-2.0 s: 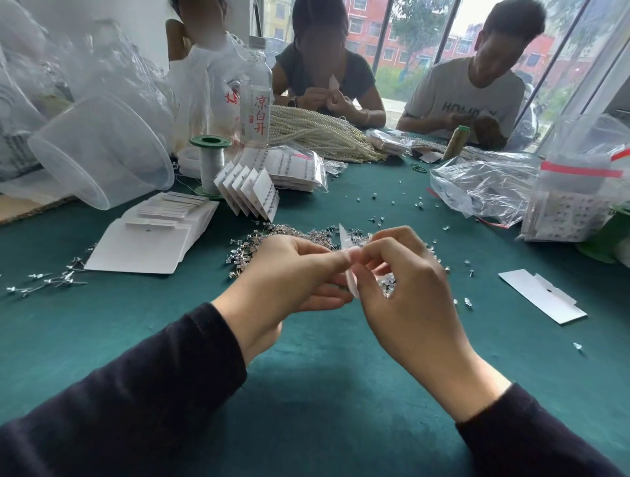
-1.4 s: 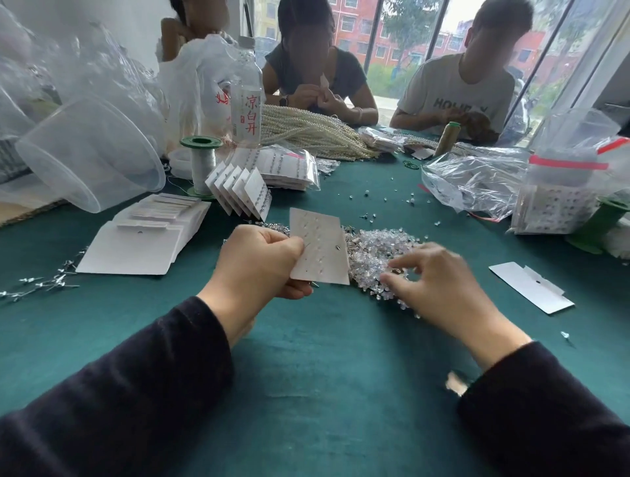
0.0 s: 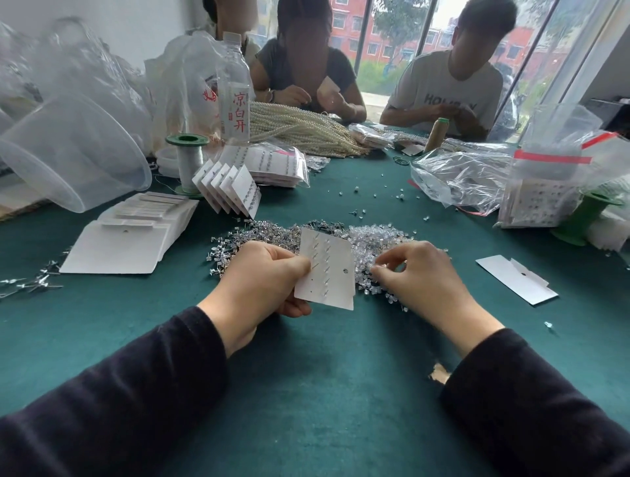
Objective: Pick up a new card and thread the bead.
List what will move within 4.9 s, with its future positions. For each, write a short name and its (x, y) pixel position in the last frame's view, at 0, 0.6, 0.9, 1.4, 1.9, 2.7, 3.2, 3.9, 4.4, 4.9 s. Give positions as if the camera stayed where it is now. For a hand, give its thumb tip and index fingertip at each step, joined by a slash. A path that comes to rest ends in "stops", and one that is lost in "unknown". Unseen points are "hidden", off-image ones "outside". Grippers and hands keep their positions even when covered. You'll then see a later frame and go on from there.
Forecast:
left hand: (308, 262)/(314, 278) (308, 261)/(316, 279) (311, 261)/(317, 278) (316, 262)/(317, 282) (320, 266)/(312, 288) (317, 269)/(320, 292) (315, 268)/(321, 288) (316, 265)/(319, 288) (323, 244)/(320, 280) (225, 226)/(222, 226)
right hand: (370, 262)/(371, 262) (370, 236)/(383, 249) (369, 250)/(369, 246) (343, 259)/(346, 253) (327, 265)/(324, 268) (325, 273)/(320, 276) (326, 272)/(321, 272) (331, 270)/(324, 274) (334, 258)/(328, 262) (343, 251)/(339, 250)

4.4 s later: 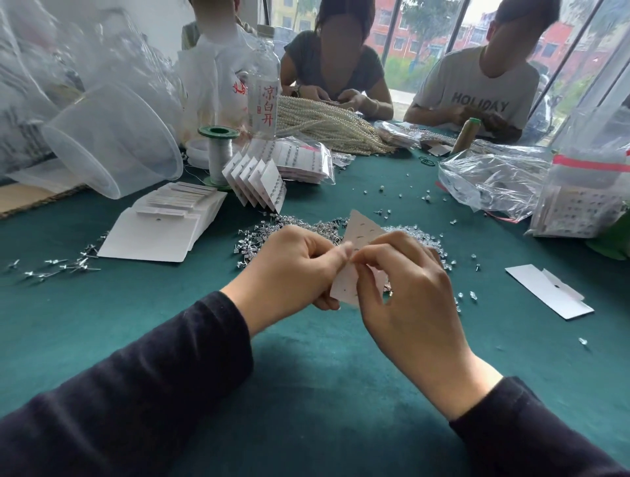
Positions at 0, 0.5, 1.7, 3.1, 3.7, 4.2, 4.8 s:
white earring display card: (356, 259) (365, 265) (380, 261) (350, 249) (345, 240) (349, 251) (353, 256)
left hand: (353, 244)/(348, 280) (253, 220)/(250, 219) (370, 254)/(376, 248) (332, 276)/(345, 277) (336, 271)/(346, 266) (338, 278)/(343, 274) (342, 284)/(346, 279)
right hand: (363, 259)/(357, 262) (373, 251)/(369, 251) (371, 257)/(351, 236) (408, 270)/(404, 275) (411, 259)/(413, 258) (397, 259)/(402, 254) (396, 255)/(396, 247)

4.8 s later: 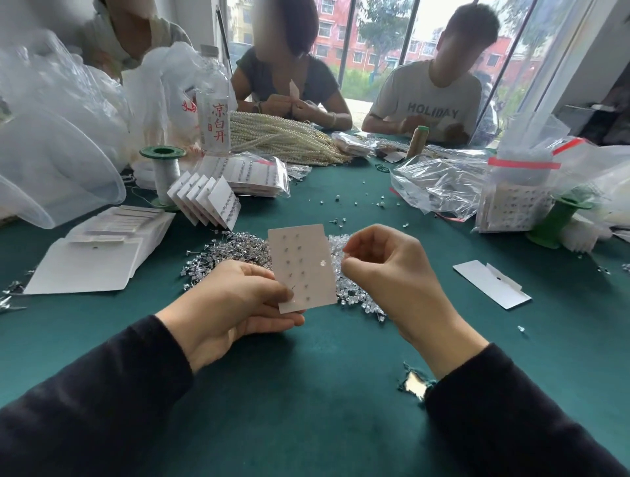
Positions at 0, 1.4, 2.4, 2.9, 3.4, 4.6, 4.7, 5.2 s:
white earring display card: (302, 268) (299, 272) (298, 275) (293, 276) (297, 274) (315, 256) (314, 255) (314, 264)
left hand: (293, 297)/(298, 291) (295, 289)/(295, 301) (293, 286)/(297, 299) (287, 289)/(295, 302) (288, 283)/(297, 298) (182, 243)/(190, 244) (187, 235)/(191, 237) (306, 253)/(310, 239)
right hand: (342, 263)/(339, 256) (294, 292)/(299, 300) (293, 285)/(293, 292) (289, 285)/(290, 291) (291, 284)/(294, 289) (324, 251)/(321, 237) (326, 251)/(314, 235) (318, 259)/(298, 244)

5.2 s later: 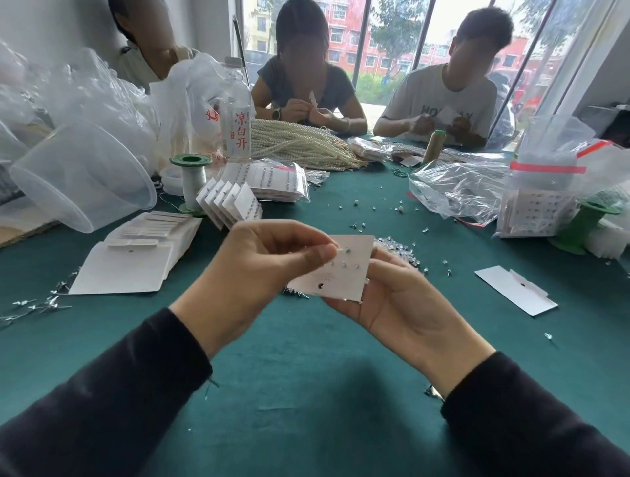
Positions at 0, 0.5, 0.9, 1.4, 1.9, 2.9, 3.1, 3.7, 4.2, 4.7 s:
white earring display card: (340, 269) (320, 275) (334, 259) (291, 223) (317, 242) (321, 252) (327, 262) (330, 291) (318, 299) (316, 304)
left hand: (338, 258)/(340, 244) (337, 259)/(337, 253) (347, 259)/(342, 249) (272, 248)/(286, 247) (295, 262)/(312, 262) (296, 276)/(314, 278) (294, 276)/(309, 272) (312, 279)/(324, 287) (310, 283)/(324, 292) (309, 287)/(324, 298)
right hand: (345, 264)/(323, 248) (337, 264)/(329, 261) (340, 253)/(336, 252) (376, 269)/(371, 259) (365, 273)/(361, 275) (377, 268)/(370, 266) (378, 266)/(369, 264) (329, 263)/(326, 265) (320, 283)/(320, 288) (319, 284)/(317, 294)

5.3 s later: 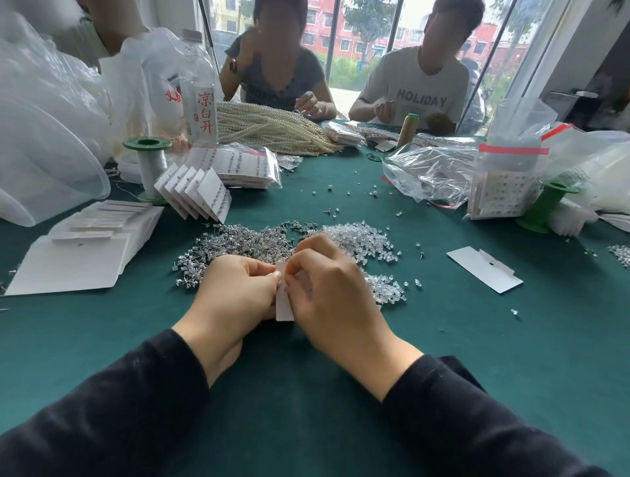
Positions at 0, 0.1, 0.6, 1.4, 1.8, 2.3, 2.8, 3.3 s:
white earring display card: (285, 293) (284, 293) (284, 293) (282, 282) (308, 243) (300, 227) (226, 191) (228, 196)
left hand: (282, 274)/(291, 279) (282, 274)/(291, 280) (280, 273)/(290, 279) (278, 265)/(285, 266) (265, 252)/(273, 260) (262, 227)/(266, 217) (207, 177)/(201, 181) (205, 183)/(200, 185)
right hand: (288, 271)/(288, 276) (290, 272)/(287, 276) (289, 270)/(286, 276) (284, 260)/(284, 258) (327, 228)/(333, 247) (341, 229)/(337, 231) (289, 278)/(296, 286) (286, 282)/(288, 290)

